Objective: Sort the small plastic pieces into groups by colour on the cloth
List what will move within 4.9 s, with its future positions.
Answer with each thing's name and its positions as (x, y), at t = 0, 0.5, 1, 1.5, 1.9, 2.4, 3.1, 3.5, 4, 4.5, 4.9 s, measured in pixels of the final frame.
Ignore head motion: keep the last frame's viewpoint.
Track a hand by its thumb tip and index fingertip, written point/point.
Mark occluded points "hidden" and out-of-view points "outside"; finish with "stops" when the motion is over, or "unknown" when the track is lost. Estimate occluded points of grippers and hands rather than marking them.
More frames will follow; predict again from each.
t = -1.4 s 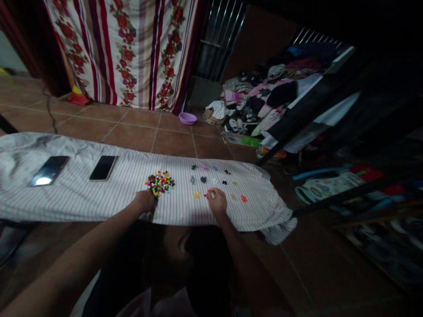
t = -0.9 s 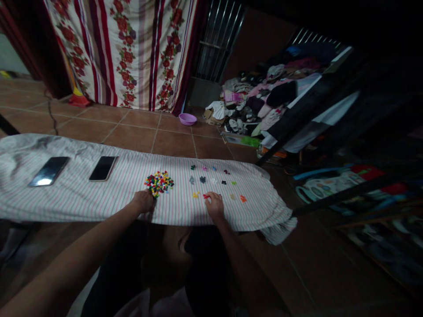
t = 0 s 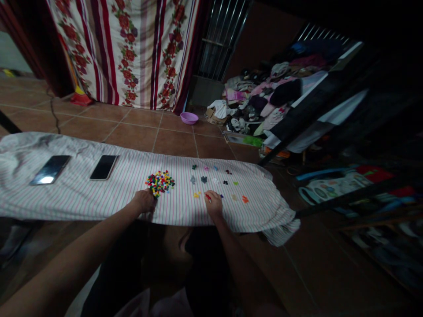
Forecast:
small lime green plastic piece: hidden hidden hidden (171, 186) (173, 187) (203, 183) (225, 184) (237, 184) stops
right hand: (207, 197)/(203, 195) (207, 193)/(203, 193) (181, 191)/(177, 188) (174, 191)/(170, 189) (174, 189)/(172, 190) (204, 186)/(202, 184) unknown

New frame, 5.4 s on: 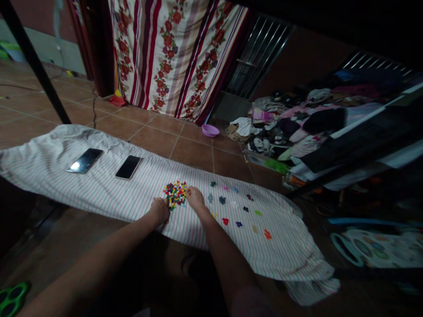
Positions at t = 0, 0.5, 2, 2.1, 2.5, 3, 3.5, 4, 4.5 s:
small tan plastic piece: (188, 189) (188, 192) (257, 234) (256, 233) (255, 232) stops
right hand: (187, 193)/(186, 193) (187, 195)/(188, 195) (260, 238)/(256, 232) (258, 237)/(255, 233) (255, 235)/(254, 230) (239, 219)/(237, 213) (190, 205)/(186, 203) (186, 205)/(181, 201) (190, 205)/(184, 202)

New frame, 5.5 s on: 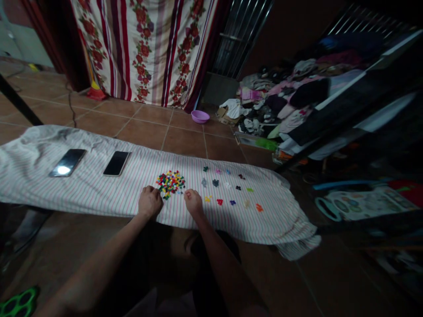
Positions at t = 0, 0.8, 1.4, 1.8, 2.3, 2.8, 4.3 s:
small dark grey plastic piece: (185, 193) (183, 192) (197, 186) (213, 184) stops
right hand: (187, 194)/(184, 194) (182, 195)/(182, 193) (198, 189)/(194, 187) (214, 187)/(211, 185) (218, 185)/(215, 183) (218, 184)/(212, 180) (202, 191)/(199, 188)

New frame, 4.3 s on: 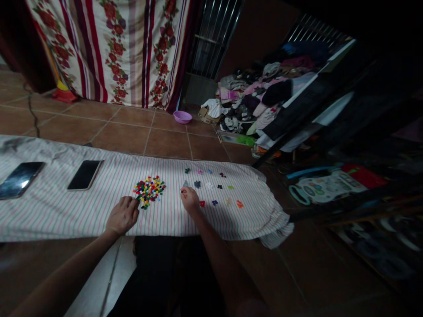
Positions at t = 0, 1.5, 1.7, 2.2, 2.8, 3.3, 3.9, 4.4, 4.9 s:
small black plastic piece: (182, 189) (223, 188) (222, 187) (221, 187) (220, 187) (219, 186) (219, 186) (219, 186) hidden
small black plastic piece: hidden hidden hidden hidden hidden hidden (163, 187) (165, 187) (183, 185)
right hand: (183, 194)/(180, 191) (226, 191)/(223, 188) (225, 190)/(222, 187) (224, 190)/(221, 189) (209, 187)/(205, 185) (175, 191)/(171, 190) (166, 191)/(162, 188) (168, 189)/(166, 189) (186, 188)/(181, 186)

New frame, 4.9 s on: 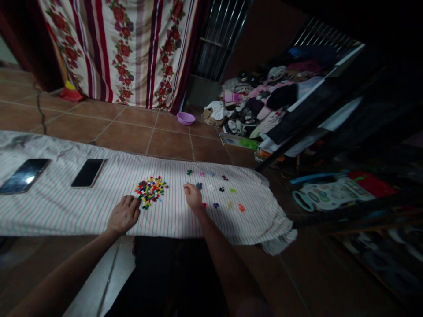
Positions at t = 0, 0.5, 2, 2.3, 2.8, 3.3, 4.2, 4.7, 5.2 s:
small black plastic piece: (184, 186) (216, 189) (221, 189) (221, 189) hidden hidden hidden hidden hidden
small black plastic piece: hidden hidden hidden hidden hidden hidden (163, 183) (169, 184) (197, 186)
right hand: (187, 190)/(183, 187) (218, 191)/(215, 188) (224, 187)/(221, 185) (202, 184)/(198, 182) (168, 188)/(163, 187) (165, 188)/(161, 186) (166, 186)/(162, 185) (170, 184)/(170, 183) unknown

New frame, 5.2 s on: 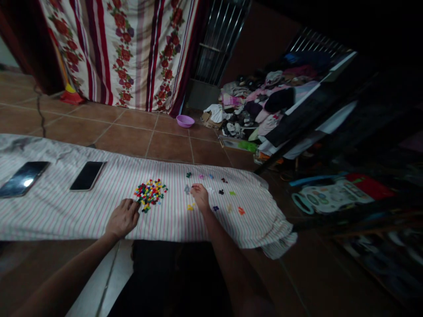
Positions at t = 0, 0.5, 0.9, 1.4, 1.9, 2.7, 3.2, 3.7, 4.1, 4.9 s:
small black plastic piece: (196, 189) (221, 190) (221, 191) (221, 191) (220, 191) (220, 191) (220, 191) hidden hidden hidden
small dark green plastic piece: hidden hidden hidden hidden hidden hidden (164, 193) (163, 194) (169, 192) (190, 175)

